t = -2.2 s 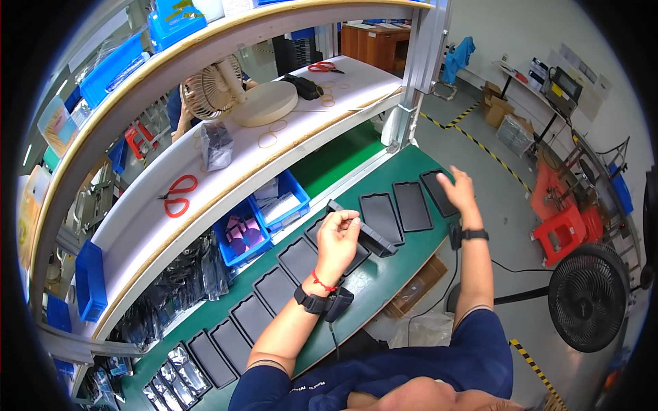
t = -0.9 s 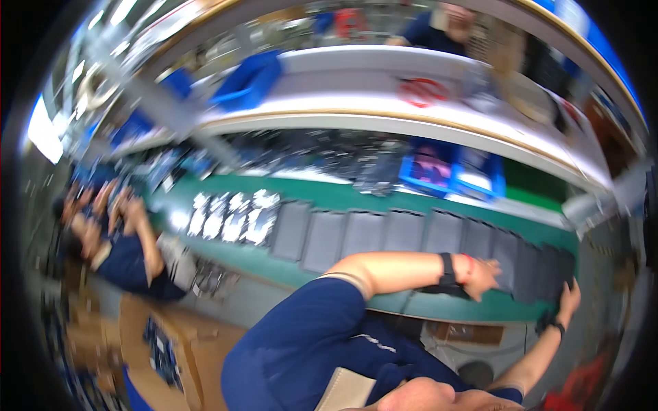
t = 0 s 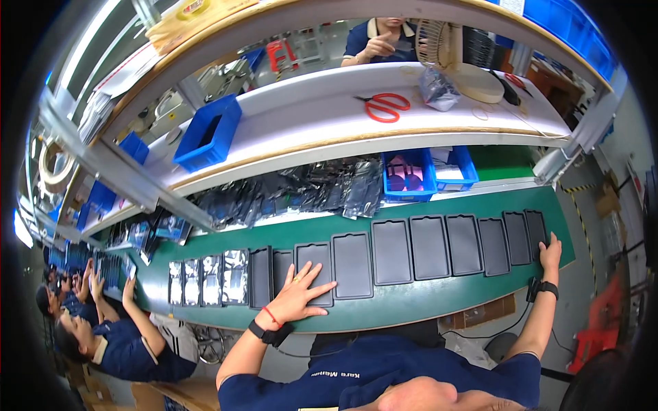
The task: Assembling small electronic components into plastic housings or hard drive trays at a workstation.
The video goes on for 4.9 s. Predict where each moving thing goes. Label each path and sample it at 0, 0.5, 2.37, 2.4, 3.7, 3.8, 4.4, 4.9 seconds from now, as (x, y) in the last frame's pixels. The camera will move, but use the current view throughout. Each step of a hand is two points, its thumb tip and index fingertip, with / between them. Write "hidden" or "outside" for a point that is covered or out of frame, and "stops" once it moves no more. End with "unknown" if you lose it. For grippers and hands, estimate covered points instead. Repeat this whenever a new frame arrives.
black plastic tray: (283, 272) (300, 271) (308, 271) stops
black plastic tray: (314, 272) (342, 270) (347, 263) stops
black plastic tray: (352, 266) (379, 252) (386, 258) stops
stack of pink and purple films: (405, 175) (405, 175) (404, 173) (404, 173) (400, 172) (399, 172) (409, 171) (325, 266)
left hand: (326, 316)/(335, 286) (341, 313)/(342, 274) (295, 316)/(285, 284) unknown
right hand: (543, 242)/(552, 231) (364, 294)/(346, 266) (411, 171)/(408, 165) (407, 174)/(405, 167) (402, 179)/(398, 161) (401, 179)/(398, 161) (413, 168)/(410, 159) (324, 250)/(323, 249)

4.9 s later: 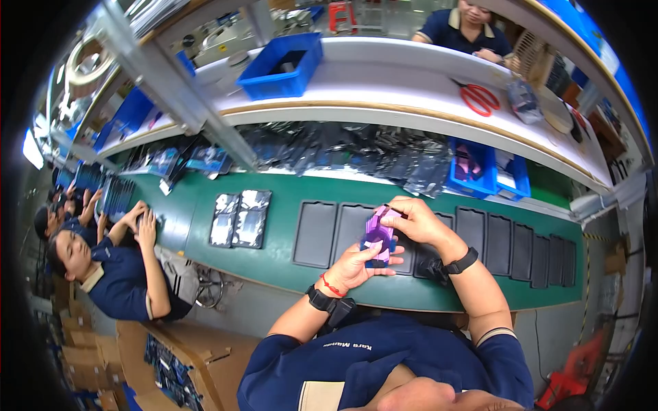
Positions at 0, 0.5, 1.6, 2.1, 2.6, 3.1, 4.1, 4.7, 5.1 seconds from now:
stack of pink and purple films: (379, 236) (281, 262) (353, 238) (394, 235) (432, 235) (463, 235) (499, 245) (496, 241) (495, 226)
pink and purple film: hidden (324, 227) (305, 224) stops
left hand: (373, 241)/(392, 238) (297, 271)/(300, 266) (355, 241)/(363, 238) (397, 237)/(402, 234) (438, 244)/(440, 237) (468, 246)/(470, 242) (500, 251)/(503, 249) (496, 246)/(499, 243) (498, 235)/(495, 235)
right hand: (382, 220)/(379, 219) (321, 222)/(324, 201) (401, 232)/(410, 213) (438, 243)/(450, 225) (469, 233)/(478, 229) (497, 243)/(508, 239) (545, 260)/(551, 259) (559, 257)/(564, 255) (554, 251)/(555, 252)

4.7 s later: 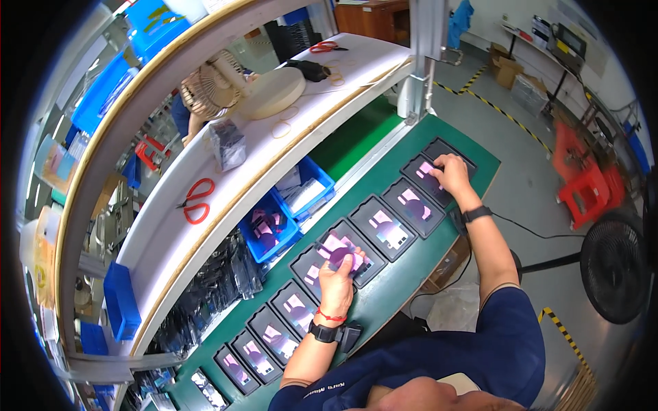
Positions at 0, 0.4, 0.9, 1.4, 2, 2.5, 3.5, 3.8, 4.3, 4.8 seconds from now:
stack of pink and purple films: (342, 255) (325, 249) (273, 221) (267, 229) stops
pink and purple film: (427, 173) (423, 180) (418, 189) stops
pink and purple film: hidden (400, 177) (441, 165) (439, 172) stops
stack of white paper cards: (302, 193) (302, 193) (302, 193) (302, 193) (308, 180) (313, 169) (246, 394) (249, 388) (247, 384) (253, 370)
white paper card: hidden hidden hidden hidden hidden hidden hidden hidden (248, 373) (271, 350)
left hand: (347, 257)/(349, 249) (335, 252)/(337, 251) (280, 234)/(261, 214) (294, 253)/(278, 235) (278, 311)/(277, 306) (281, 313)/(282, 308) (244, 395)/(239, 386) (249, 386)/(243, 378) (248, 381)/(244, 375) (257, 371)/(250, 361)
right hand: (430, 171)/(434, 162) (410, 186)/(412, 184) (445, 165)/(450, 154) unknown

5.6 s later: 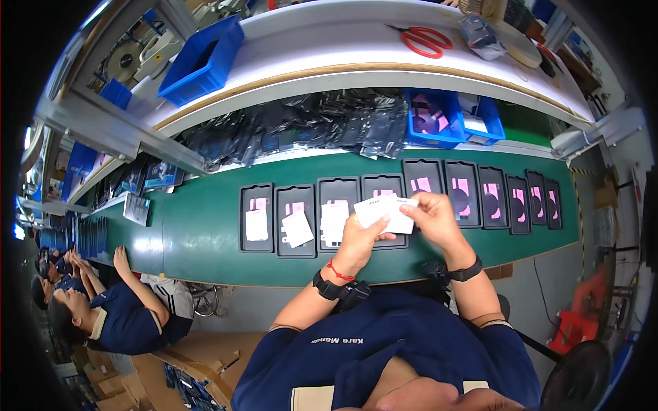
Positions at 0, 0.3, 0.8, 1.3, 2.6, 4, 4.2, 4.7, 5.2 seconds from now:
black plastic tray: (553, 203) (553, 203) (553, 203) (553, 203) (553, 203) (553, 203) (553, 203) (537, 207) (539, 206)
stack of white paper cards: (378, 214) (393, 208) (426, 199) (454, 199) (478, 200) (457, 114) (468, 116) (479, 122) (479, 122)
white paper card: (402, 215) (428, 192) (408, 193) (387, 194) stops
white paper card: hidden hidden (461, 202) (427, 201) stops
white paper card: hidden hidden hidden (483, 207) (465, 207) stops
white paper card: hidden hidden hidden hidden (509, 206) (494, 207) stops
left hand: (387, 218)/(387, 205) (400, 216)/(396, 200) (426, 207)/(427, 195) (453, 206)/(452, 195) (475, 208)/(472, 199) (461, 115)/(450, 107) (463, 118)/(457, 100) (450, 253)/(466, 230) (304, 195)/(305, 176)
right hand: (403, 208)/(406, 209) (424, 194)/(435, 187) (466, 193)/(478, 184) (495, 200)/(505, 191) (517, 208)/(521, 205) (547, 218)/(557, 215) (543, 220)/(555, 214) (536, 217)/(546, 208) (501, 184)/(511, 166)

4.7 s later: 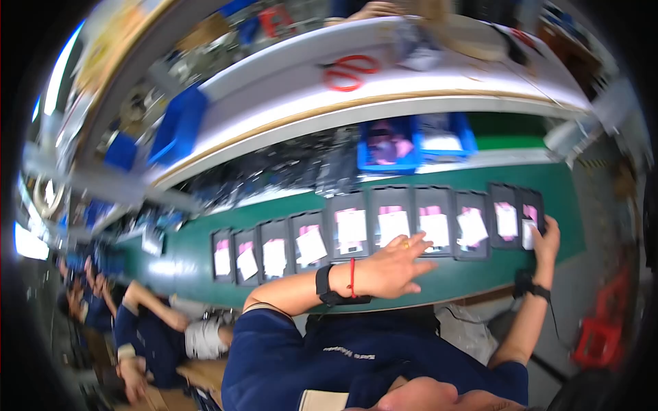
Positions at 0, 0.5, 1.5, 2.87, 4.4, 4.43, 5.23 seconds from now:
black plastic tray: (529, 218) (516, 221) stops
white paper card: (529, 234) (514, 236) stops
part in shiny antistatic bag: hidden hidden hidden (210, 258) (191, 261) stops
part in shiny antistatic bag: hidden hidden (315, 173) (212, 266) (194, 269) stops
part in shiny antistatic bag: hidden hidden hidden hidden (325, 175) (324, 175) (342, 226)
left hand: (412, 284)/(429, 260) (271, 238)/(271, 221) (320, 156)/(315, 145) (225, 282)/(219, 268) (267, 272)/(269, 257) (271, 278)/(272, 262) (295, 181)/(303, 166)
right hand: (532, 228)/(543, 216) (469, 205)/(476, 183) (336, 129)/(336, 118) (247, 273)/(249, 262) (304, 157)/(307, 148) (303, 154)/(304, 143) (350, 263)/(348, 240)

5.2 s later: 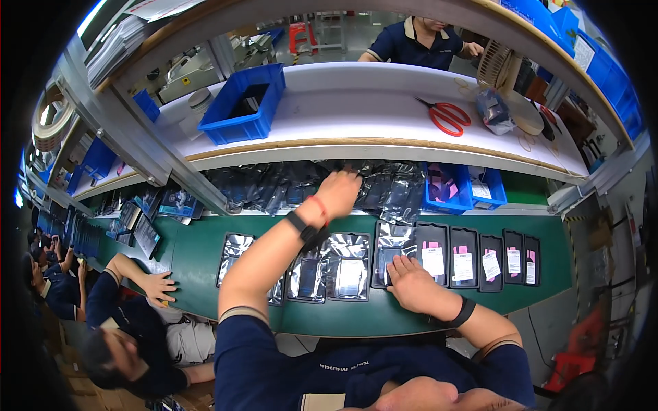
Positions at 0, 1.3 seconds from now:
part in shiny antistatic bag: (362, 190) (423, 261)
left hand: (345, 199)/(355, 186) (421, 291)/(432, 273)
right hand: (392, 287)/(392, 265) (399, 177)/(392, 164)

